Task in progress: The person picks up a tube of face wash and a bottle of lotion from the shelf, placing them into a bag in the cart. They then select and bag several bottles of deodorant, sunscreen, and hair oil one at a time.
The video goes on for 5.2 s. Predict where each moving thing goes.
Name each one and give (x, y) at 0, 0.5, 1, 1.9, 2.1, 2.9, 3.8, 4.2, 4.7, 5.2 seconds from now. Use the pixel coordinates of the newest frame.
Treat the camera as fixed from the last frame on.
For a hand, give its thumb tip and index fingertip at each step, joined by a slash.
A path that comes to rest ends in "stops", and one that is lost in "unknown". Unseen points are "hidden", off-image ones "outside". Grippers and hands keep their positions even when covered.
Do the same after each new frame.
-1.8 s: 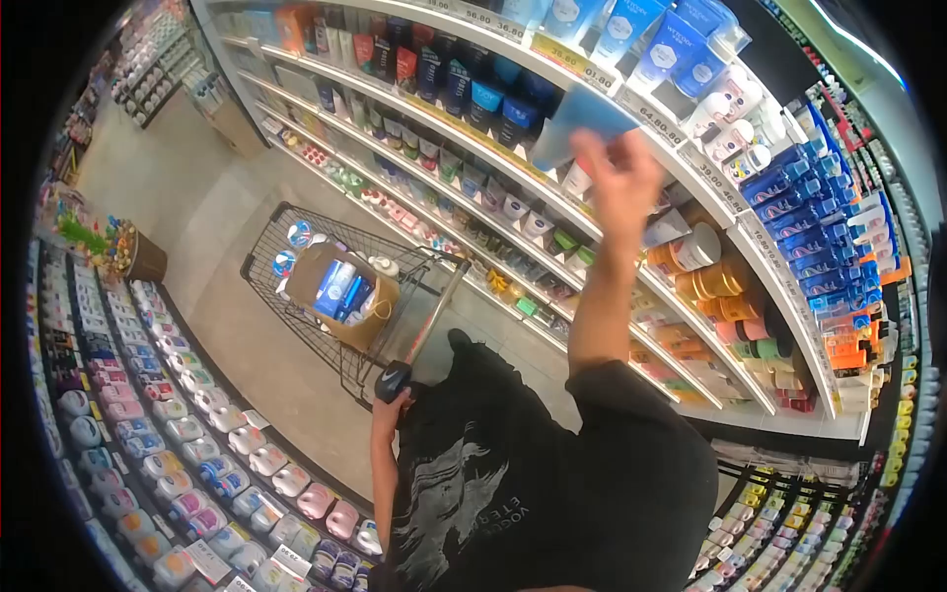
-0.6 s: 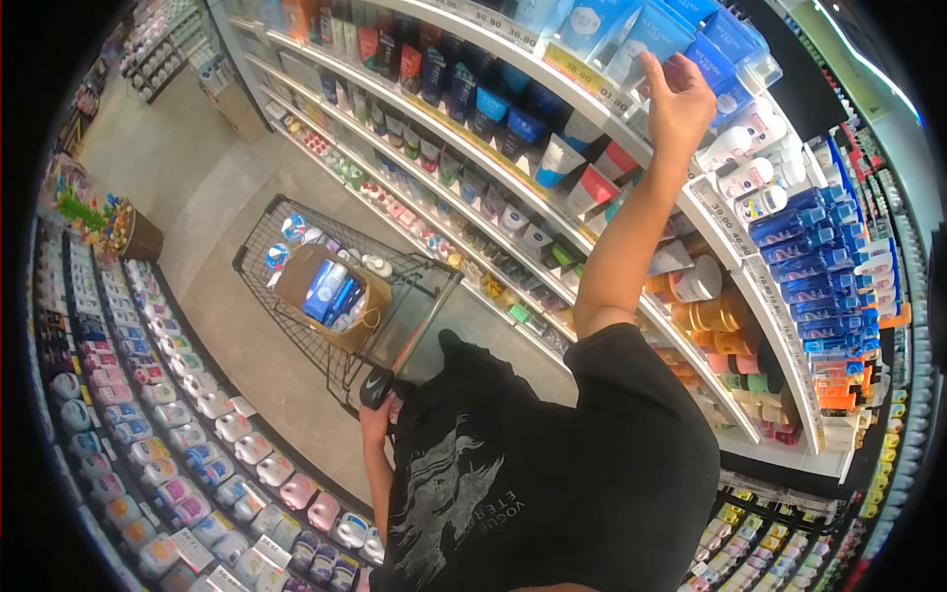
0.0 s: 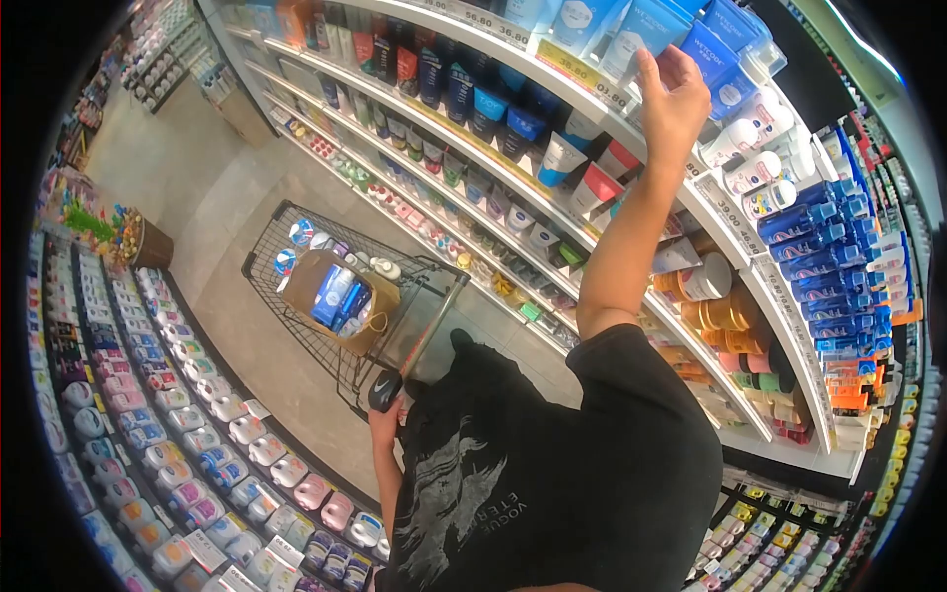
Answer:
dark blue face wash tube: (331, 293) (331, 293) (331, 293) (325, 296) (390, 314) (462, 358) (698, 67) (689, 56) (679, 68) (679, 68)
black handheld barcode scanner: (385, 391) (383, 389) (392, 398) (386, 394) (393, 400) (412, 416) (418, 419) (415, 420) (412, 418) (406, 421)
left hand: (401, 399)/(397, 396) (400, 396)/(393, 394) (409, 404)/(404, 403) (402, 395)/(396, 393) (410, 405)/(405, 401) (430, 423)/(424, 420) (435, 426)/(419, 418) (433, 426)/(413, 416) (430, 423)/(416, 413) (423, 422)/(415, 419)
right hand: (642, 52)/(664, 48) (475, 199)/(454, 199) (408, 318)/(411, 313) (331, 310)/(323, 305) (390, 293)/(378, 320) (463, 341)/(452, 358) (704, 71)/(720, 71) (674, 64)/(718, 64) (368, 282)/(355, 273) (358, 313)/(347, 309)

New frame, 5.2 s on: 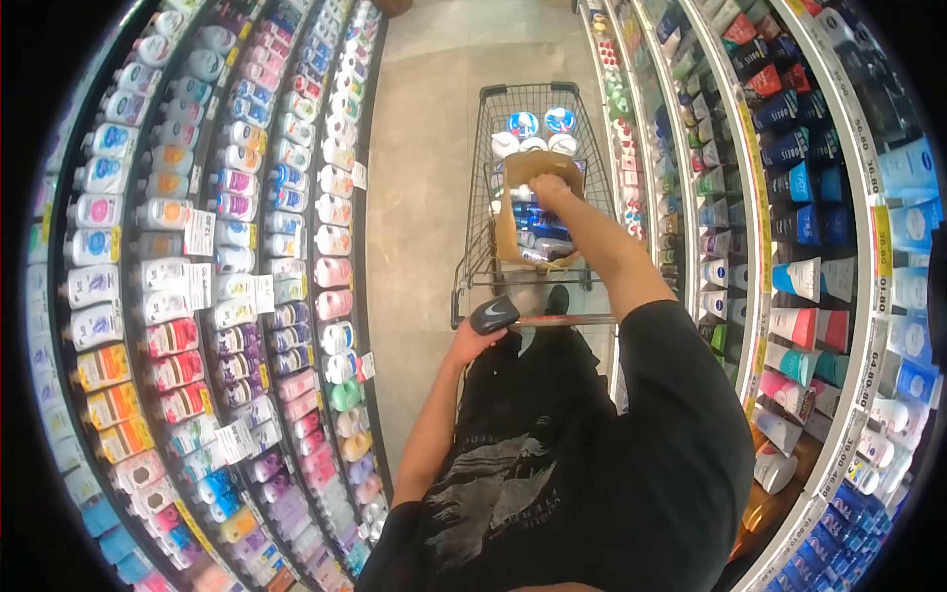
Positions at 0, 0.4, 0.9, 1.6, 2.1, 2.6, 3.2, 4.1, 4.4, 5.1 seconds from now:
blue pump bottle with white top: (530, 192) (577, 233) (574, 319) (565, 309) (818, 388) (918, 415) (903, 388) stops
slim blue spray bottle: hidden hidden hidden hidden hidden hidden hidden (550, 237) (535, 222) (602, 270)
right hand: (542, 199)/(536, 186) (590, 210)/(560, 233) (595, 303)/(561, 310) (588, 296)/(555, 294) (797, 420)/(832, 377) (916, 396)/(914, 430) (905, 379)/(904, 412) (561, 247)/(565, 239) (543, 230)/(540, 221) (617, 257)/(586, 272)

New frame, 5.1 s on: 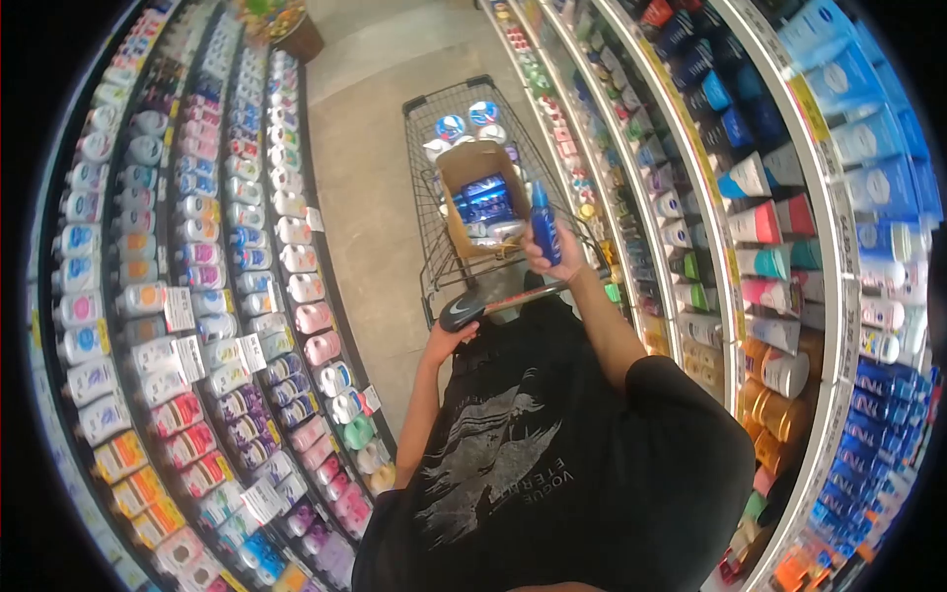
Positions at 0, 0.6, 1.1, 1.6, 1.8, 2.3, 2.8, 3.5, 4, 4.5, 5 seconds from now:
slim blue spray bottle: (545, 228) (522, 273) (488, 205) hidden hidden hidden hidden hidden hidden hidden hidden
white roll-on deodorant: hidden hidden hidden hidden hidden (460, 217) (529, 189) (502, 289) (549, 261) (895, 357) (887, 285)
right hand: (556, 213)/(530, 234) (536, 255)/(514, 274) (494, 212)/(493, 195) (473, 215)/(465, 206) (471, 236)/(469, 225) (461, 234)/(458, 224) (541, 210)/(522, 186) (511, 281)/(494, 283) (542, 284)/(549, 264) (907, 348)/(909, 355) (877, 272)/(893, 299)

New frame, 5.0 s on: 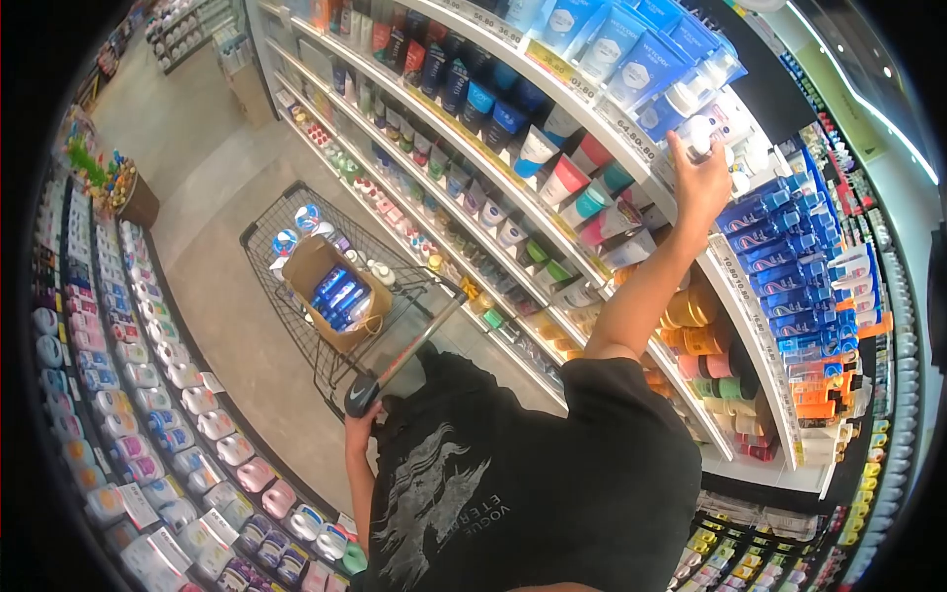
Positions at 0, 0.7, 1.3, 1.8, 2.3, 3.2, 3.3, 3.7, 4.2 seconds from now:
white roll-on deodorant: hidden hidden (357, 311) (335, 275) (380, 341) (576, 219) (696, 207) (724, 171) (715, 167)
left hand: (384, 408)/(380, 406) (377, 398)/(372, 392) (371, 387)/(366, 385) (373, 391)/(364, 385) (374, 403)/(368, 397) (384, 401)/(379, 400) stops
right hand: (671, 136)/(705, 144) (401, 219)/(401, 212) (359, 308)/(353, 305) (329, 277)/(320, 279) (371, 320)/(364, 339) (567, 221)/(581, 203) (699, 199)/(714, 193) (713, 159)/(729, 181) (696, 156)/(720, 181)

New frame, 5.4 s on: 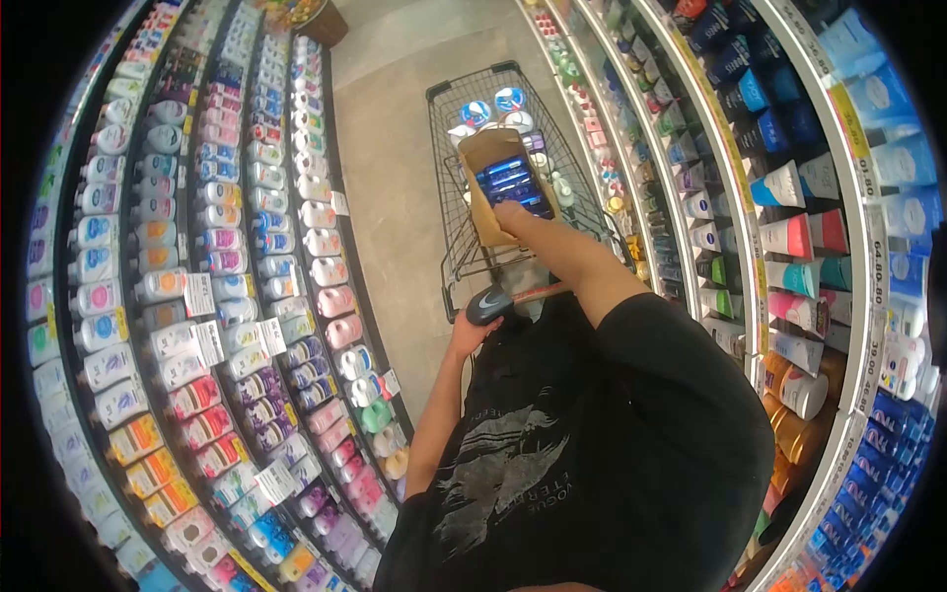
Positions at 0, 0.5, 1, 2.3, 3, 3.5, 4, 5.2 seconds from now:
white roll-on deodorant: (506, 219) (527, 196) (526, 279) (895, 394) (895, 387) (895, 387) hidden hidden
slim blue spray bottle: hidden hidden hidden hidden hidden hidden (506, 202) (609, 386)
black handheld barcode scanner: (487, 305) (480, 308) (485, 312) (488, 309) (491, 310) (491, 301) (497, 320) (513, 413)
wire shopping cart: (506, 184) (506, 184) (506, 184) (506, 184) (506, 184) (510, 188) (515, 212) (539, 279)
left hand: (501, 323)/(491, 304) (496, 322)/(492, 306) (497, 331)/(493, 319) (498, 323)/(489, 305) (505, 324)/(494, 309) (507, 317)/(500, 314) (513, 333)/(507, 329) (519, 433)/(518, 413)
right hand: (504, 229)/(501, 224) (530, 200)/(525, 195) (526, 291)/(522, 275) (890, 386)/(884, 418) (774, 353)/(788, 345) (578, 292)/(585, 286) (504, 205)/(498, 191) (627, 378)/(605, 378)

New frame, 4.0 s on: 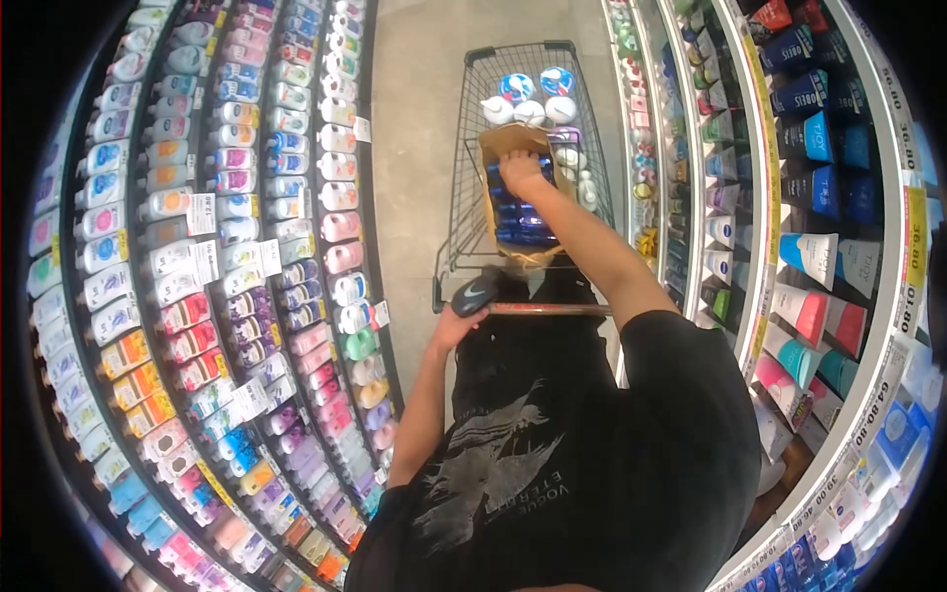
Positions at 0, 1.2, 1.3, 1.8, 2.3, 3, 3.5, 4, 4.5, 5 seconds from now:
slim blue spray bottle: (515, 172) (572, 388) (567, 392) (568, 397) (577, 404) (581, 403) outside outside hidden hidden
black handheld barcode scanner: (475, 295) (472, 388) (473, 392) (475, 394) (478, 393) (476, 389) (478, 392) (478, 387) (480, 387) (479, 396)
wire shopping cart: (527, 181) (536, 251) (537, 256) (538, 261) stops
left hand: (488, 312)/(484, 304) (474, 408)/(479, 388) (475, 412)/(480, 392) (481, 414)/(484, 399) (484, 411)/(485, 399) (483, 406)/(482, 401) (483, 407)/(481, 401) (483, 405)/(483, 395) (483, 405)/(483, 395) (489, 413)/(487, 402)
right hand: (512, 174)/(509, 159) (592, 386)/(569, 380) (589, 394)/(569, 385) (585, 392)/(567, 386) (604, 397)/(577, 393) (599, 396)/(577, 393) outside (781, 588)/(792, 590) outside (528, 331)/(528, 322)

